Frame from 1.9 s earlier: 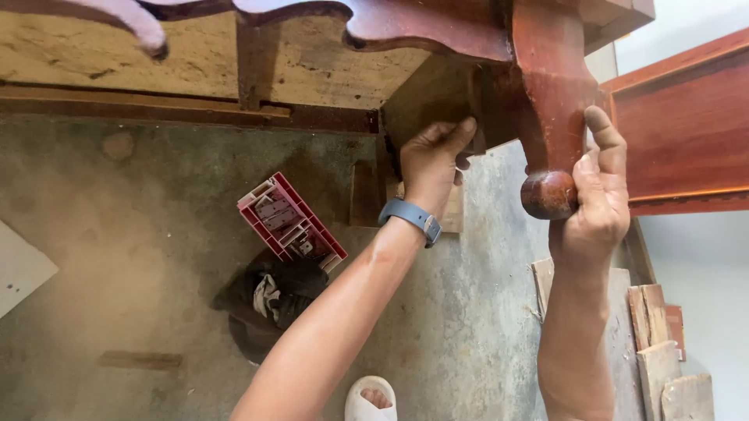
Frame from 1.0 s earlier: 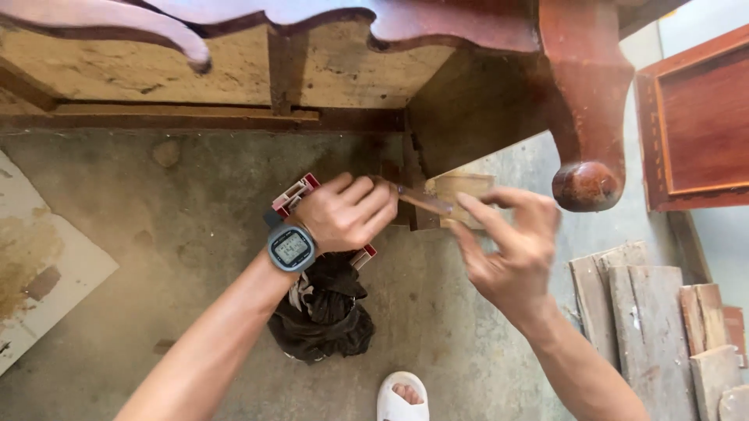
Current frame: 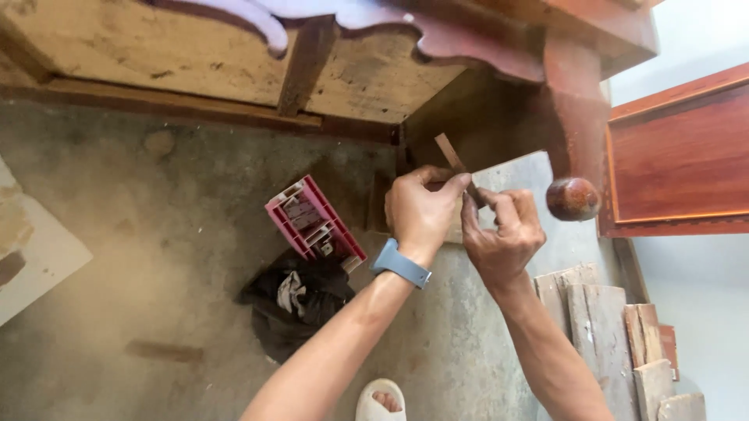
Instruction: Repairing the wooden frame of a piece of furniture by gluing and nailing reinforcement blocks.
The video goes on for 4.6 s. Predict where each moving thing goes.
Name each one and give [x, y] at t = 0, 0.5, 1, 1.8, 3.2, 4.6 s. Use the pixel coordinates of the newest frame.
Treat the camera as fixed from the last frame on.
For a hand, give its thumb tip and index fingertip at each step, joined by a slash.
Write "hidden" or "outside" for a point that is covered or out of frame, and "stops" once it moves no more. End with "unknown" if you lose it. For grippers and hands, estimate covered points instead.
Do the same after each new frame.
short thin wooden block: [460, 168] [488, 143] [512, 89] hidden hidden hidden
left hand: [466, 180]/[455, 179] [496, 154]/[486, 162] [518, 106]/[513, 117] [514, 94]/[515, 91] [547, 85]/[529, 118] [540, 73]/[516, 114]
right hand: [473, 190]/[477, 192] [495, 210]/[515, 194] [605, 198]/[630, 168] [583, 174]/[591, 143] [583, 175]/[598, 141] [574, 161]/[604, 121]

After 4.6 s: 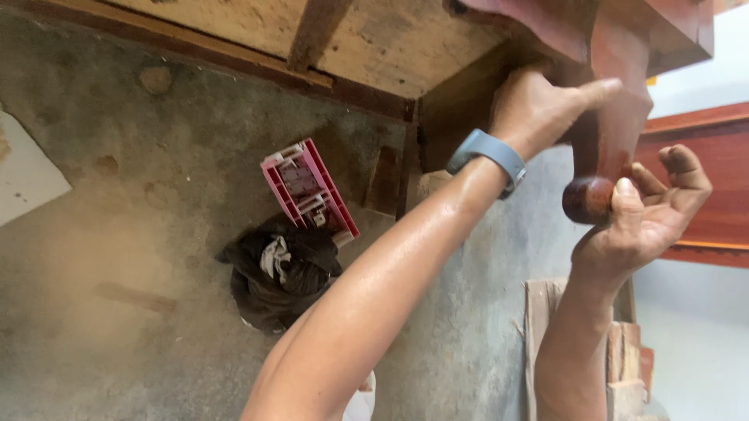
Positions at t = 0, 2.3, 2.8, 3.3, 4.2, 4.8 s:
black pneumatic nail gun: hidden outside hidden hidden [470, 258] [413, 265]
long thin wooden strip: hidden outside hidden hidden [430, 382] outside
left hand: [613, 85]/[568, 125] outside outside outside [463, 324]/[501, 296] outside

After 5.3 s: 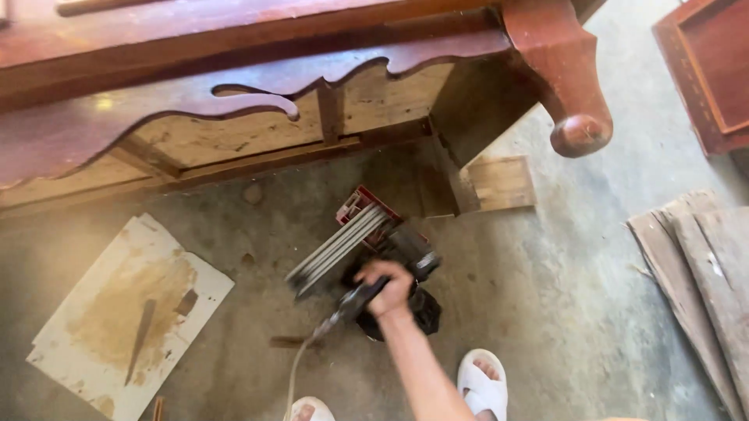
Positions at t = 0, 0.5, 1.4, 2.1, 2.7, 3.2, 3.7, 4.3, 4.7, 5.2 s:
black pneumatic nail gun: [369, 257] [438, 189] [377, 187] [390, 198] [444, 138] [462, 133] stops
right hand: [381, 267]/[376, 278] [461, 202]/[461, 209] [426, 205]/[430, 162] outside outside outside outside outside outside outside

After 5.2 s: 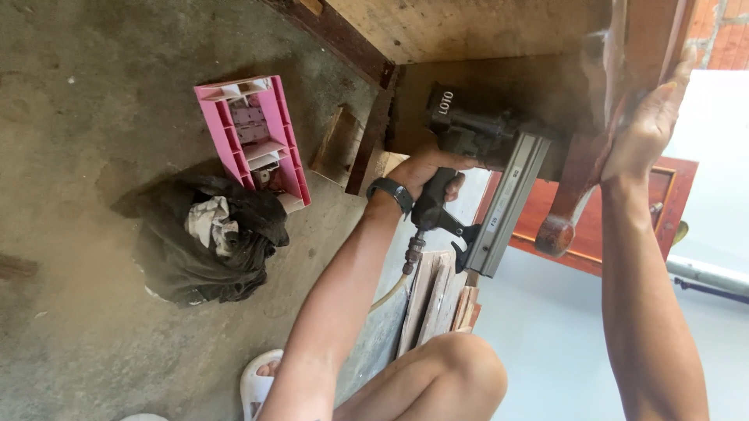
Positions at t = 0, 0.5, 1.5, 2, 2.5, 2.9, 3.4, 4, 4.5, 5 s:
black pneumatic nail gun: [474, 166] [492, 160] [486, 153] [485, 147] [481, 172] [481, 170] [479, 167] [469, 186] [466, 187] [461, 170]
left hand: [468, 164]/[468, 168] [486, 148]/[501, 160] [477, 144]/[497, 149] [478, 136]/[494, 146] [472, 162]/[476, 167] [473, 162]/[485, 170] [469, 165]/[478, 169] [461, 183]/[473, 188] [456, 187]/[476, 179] [454, 168]/[457, 174]
right hand: [670, 86]/[689, 49] [670, 106]/[683, 61] [670, 103]/[689, 63] [669, 101]/[690, 61] [669, 95]/[690, 57] [673, 93]/[692, 52] [674, 91]/[697, 48] [672, 85]/[693, 46] stops

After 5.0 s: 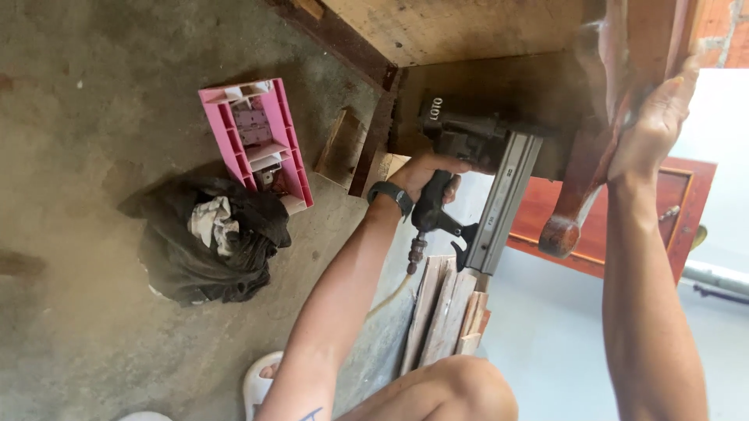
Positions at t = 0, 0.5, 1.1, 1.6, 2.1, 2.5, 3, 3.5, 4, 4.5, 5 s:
black pneumatic nail gun: [468, 173] [476, 176] [479, 173] [492, 150] [501, 139] [501, 138] [498, 130] [500, 129] [499, 130] [500, 154] [498, 158]
left hand: [461, 171]/[464, 177] [471, 170]/[483, 175] [472, 170]/[476, 176] [489, 168]/[488, 158] [498, 158]/[496, 152] [499, 157]/[498, 149] [494, 150]/[502, 136] [496, 150]/[504, 133] [494, 150]/[505, 124] [495, 176]/[498, 168] [488, 179]/[499, 174]
right hand: [675, 85]/[693, 49] [674, 90]/[693, 55] [672, 90]/[692, 52] [670, 100]/[683, 56] [668, 99]/[685, 60] [664, 98]/[682, 60] [671, 94]/[688, 58] [663, 89]/[683, 55] [664, 86]/[685, 51] [669, 83]/[690, 49] [664, 87]/[689, 55]

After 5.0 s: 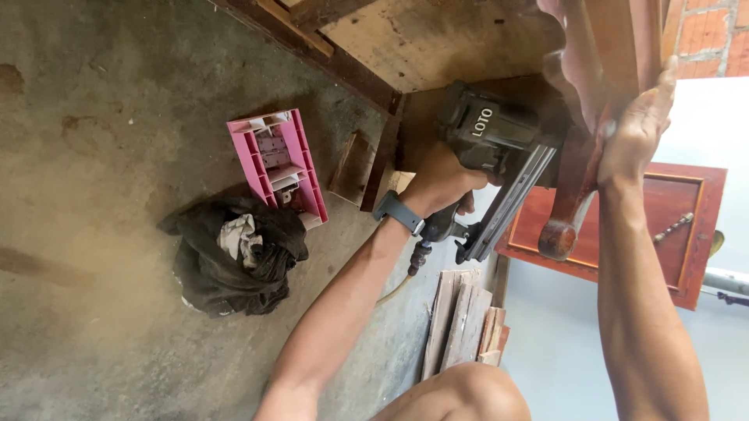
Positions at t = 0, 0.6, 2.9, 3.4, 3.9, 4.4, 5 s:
short brown wooden block: [41, 268] [41, 268] [41, 268] [41, 268] [41, 268] outside outside
black pneumatic nail gun: [491, 164] [495, 169] outside outside outside outside outside
left hand: [483, 184]/[494, 179] [485, 191]/[494, 182] outside outside outside outside outside

